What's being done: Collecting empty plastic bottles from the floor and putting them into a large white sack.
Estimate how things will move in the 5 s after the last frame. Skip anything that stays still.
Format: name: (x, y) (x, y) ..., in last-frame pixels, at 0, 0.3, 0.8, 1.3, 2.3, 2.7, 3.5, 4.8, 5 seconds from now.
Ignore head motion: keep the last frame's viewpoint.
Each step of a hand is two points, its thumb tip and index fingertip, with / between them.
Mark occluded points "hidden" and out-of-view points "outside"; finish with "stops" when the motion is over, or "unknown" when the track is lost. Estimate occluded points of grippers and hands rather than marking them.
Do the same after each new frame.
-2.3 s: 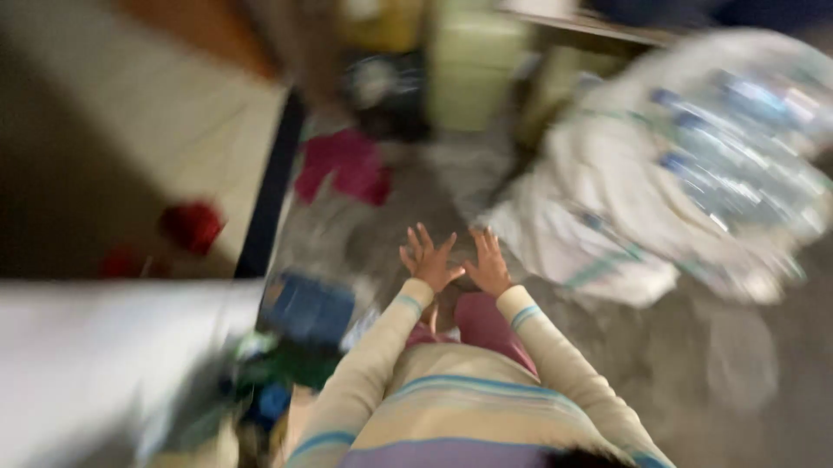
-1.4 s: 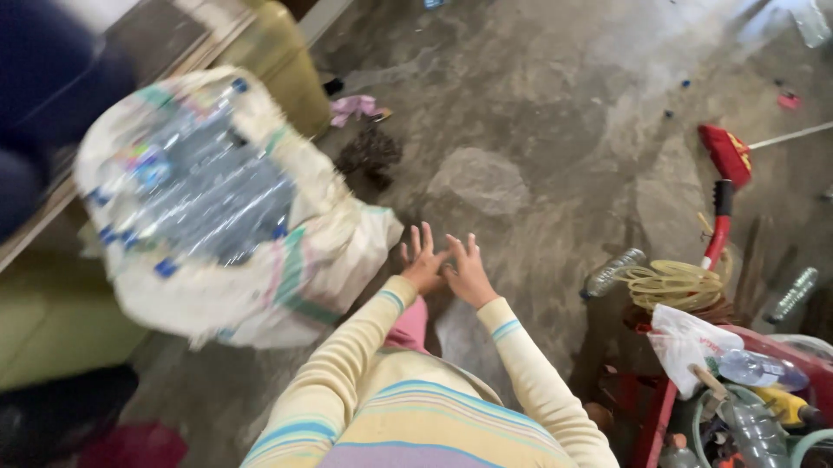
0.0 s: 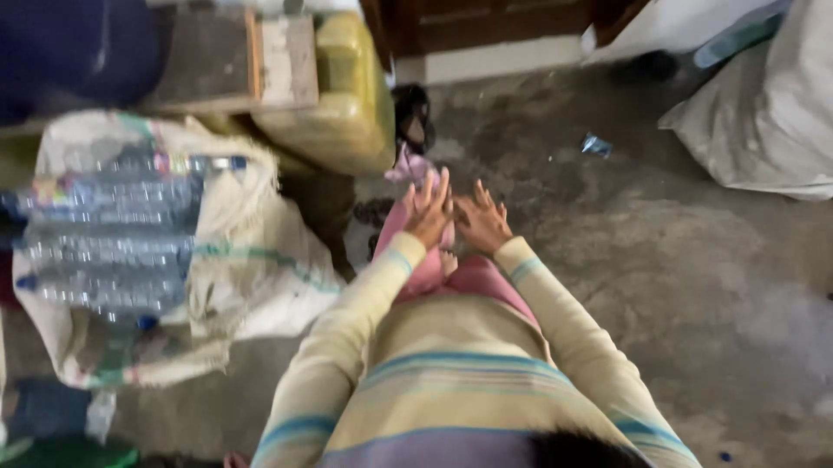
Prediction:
pink cloth: (410, 166) (410, 166) (524, 166) (495, 154) (182, 30) (182, 30) hidden hidden hidden
left hand: (452, 219)/(459, 209) (456, 212)/(463, 188) (502, 193)/(526, 180) (473, 177)/(481, 145) (358, 119)/(345, 88) (492, 231)/(514, 194) (672, 418)/(714, 431) outside outside
right hand: (457, 224)/(454, 196) (461, 226)/(459, 196) (501, 199)/(532, 177) (485, 160)/(488, 158) (321, 96)/(328, 69) (493, 203)/(519, 183) (706, 437)/(754, 442) outside outside

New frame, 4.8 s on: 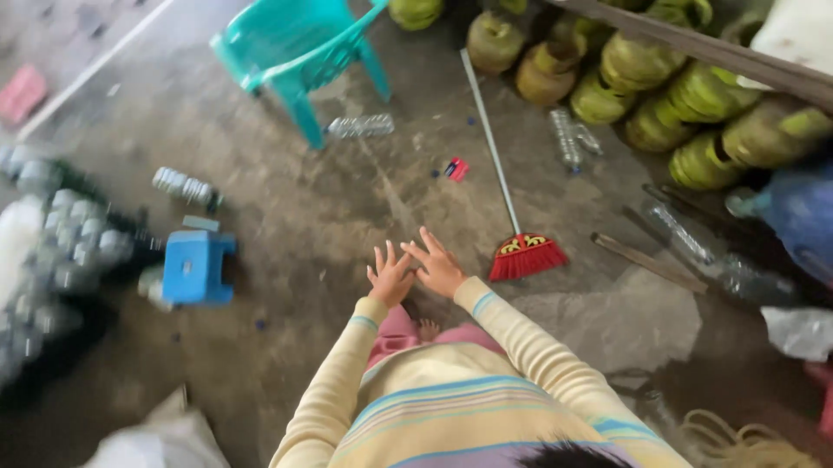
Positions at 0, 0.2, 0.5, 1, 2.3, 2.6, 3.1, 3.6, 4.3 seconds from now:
large clear bottle with blue cap: (565, 138) (565, 138) (565, 138) (565, 138) (565, 138) (565, 138) (565, 138) (541, 136) (503, 74)
small clear plastic bottle: (587, 138) (587, 138) (587, 138) (587, 138) (587, 138) (587, 138) (587, 138) (560, 129) (545, 45)
left hand: (415, 273)/(413, 243) (421, 229)/(427, 212) (445, 196)/(457, 185) (498, 198)/(514, 189) (577, 101)/(579, 96) (556, 129)/(550, 129) (557, 150)/(546, 148) (559, 149)/(539, 158) (525, 74)/(509, 87)
right hand: (418, 271)/(402, 243) (422, 220)/(419, 192) (449, 189)/(457, 162) (518, 178)/(532, 155) (593, 115)/(604, 100) (573, 135)/(579, 126) (575, 152)/(586, 137) (565, 144)/(565, 136) (540, 48)/(531, 50)

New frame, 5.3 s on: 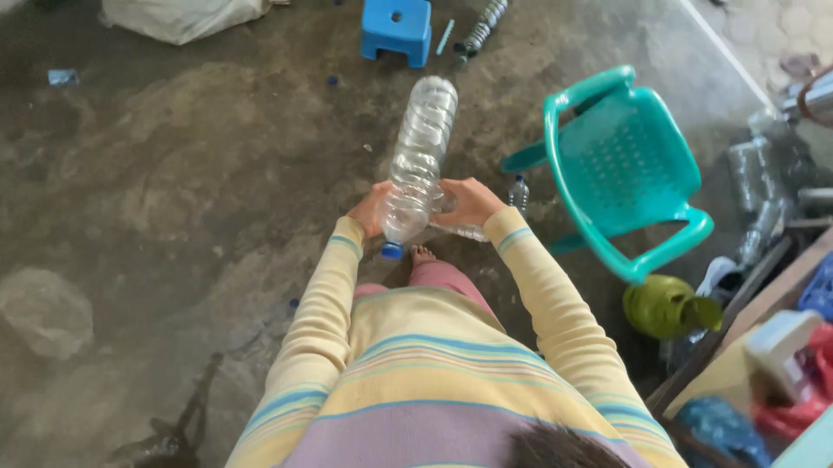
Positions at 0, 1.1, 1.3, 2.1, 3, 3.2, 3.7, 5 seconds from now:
large clear bottle with blue cap: (419, 159) outside outside outside outside outside outside hidden
small clear plastic bottle: (456, 221) outside outside (360, 38) stops
large white sack of bottles: (182, 16) (182, 16) (182, 16) (182, 16) outside outside outside outside
left hand: (390, 180)/(413, 188) outside outside outside outside outside outside outside
right hand: (434, 220)/(436, 189) outside outside outside outside outside outside outside

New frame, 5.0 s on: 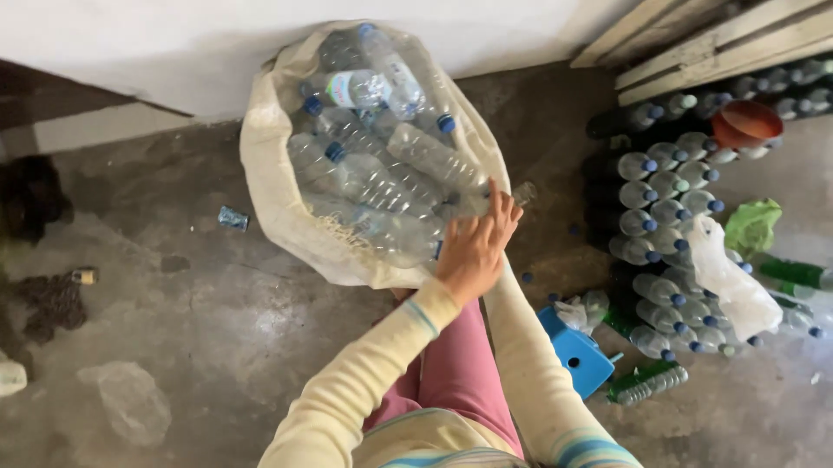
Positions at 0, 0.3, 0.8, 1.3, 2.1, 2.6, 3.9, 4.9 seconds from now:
small clear plastic bottle: (523, 195) (523, 195) (523, 195) (523, 195) (523, 195) (523, 195) (476, 249) (522, 153)
large white sack of bottles: (375, 156) (384, 161) (378, 175) (391, 176) (403, 180) (441, 149) stops
left hand: (500, 245)/(498, 219) (469, 212)/(476, 186) (482, 239)/(481, 226) (515, 255)/(513, 243) (528, 307)/(521, 277) (603, 301)/(591, 257) (501, 229)/(498, 224) (564, 226)/(540, 190)
right hand: (484, 210)/(494, 178) (505, 235)/(500, 206) (505, 250)/(528, 235) (536, 246)/(551, 245) (544, 268)/(546, 264) (549, 256)/(549, 253) (520, 214)/(518, 201) (555, 220)/(584, 195)

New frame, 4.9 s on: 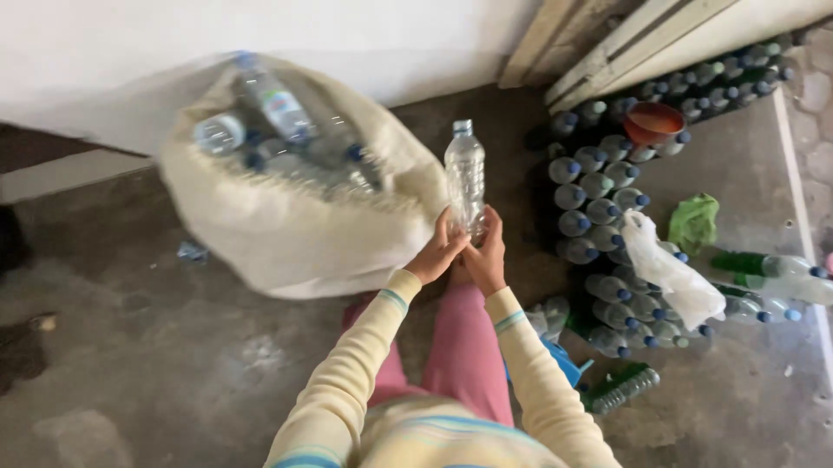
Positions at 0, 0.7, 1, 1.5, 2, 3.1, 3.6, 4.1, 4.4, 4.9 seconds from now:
small clear plastic bottle: (465, 179) (321, 232) (306, 234) hidden hidden hidden hidden hidden hidden hidden
large white sack of bottles: (302, 179) (304, 214) (299, 208) (345, 149) stops
left hand: (465, 238)/(447, 207) (317, 266)/(325, 250) (317, 257)/(319, 246) (402, 398)/(420, 385) outside outside outside outside outside outside
right hand: (457, 233)/(485, 208) (349, 253)/(349, 209) (311, 251)/(320, 214) (411, 405)/(441, 390) outside outside outside outside outside outside

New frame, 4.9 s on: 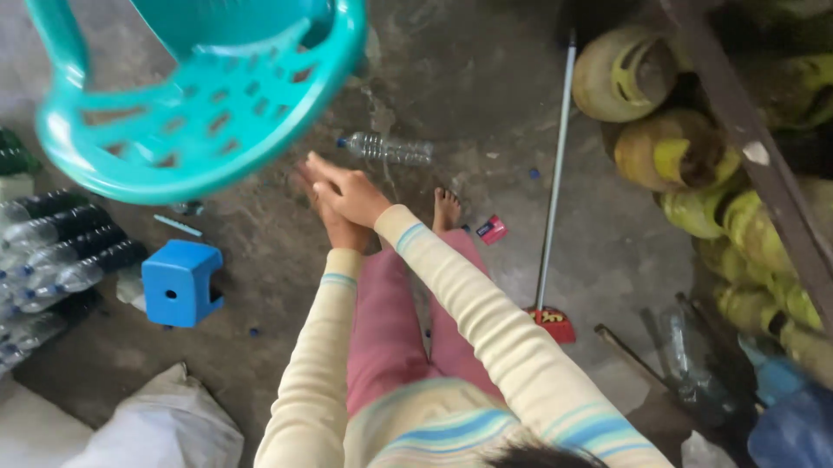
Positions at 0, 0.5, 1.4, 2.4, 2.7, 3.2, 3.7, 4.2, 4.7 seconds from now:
large clear bottle with blue cap: (388, 148) (388, 148) (426, 135) outside outside outside outside outside outside
left hand: (333, 184)/(346, 169) (434, 191)/(425, 177) (444, 162)/(419, 152) outside outside outside outside outside outside
right hand: (320, 184)/(314, 154) (430, 164)/(437, 150) (441, 188)/(458, 160) outside outside outside outside outside outside

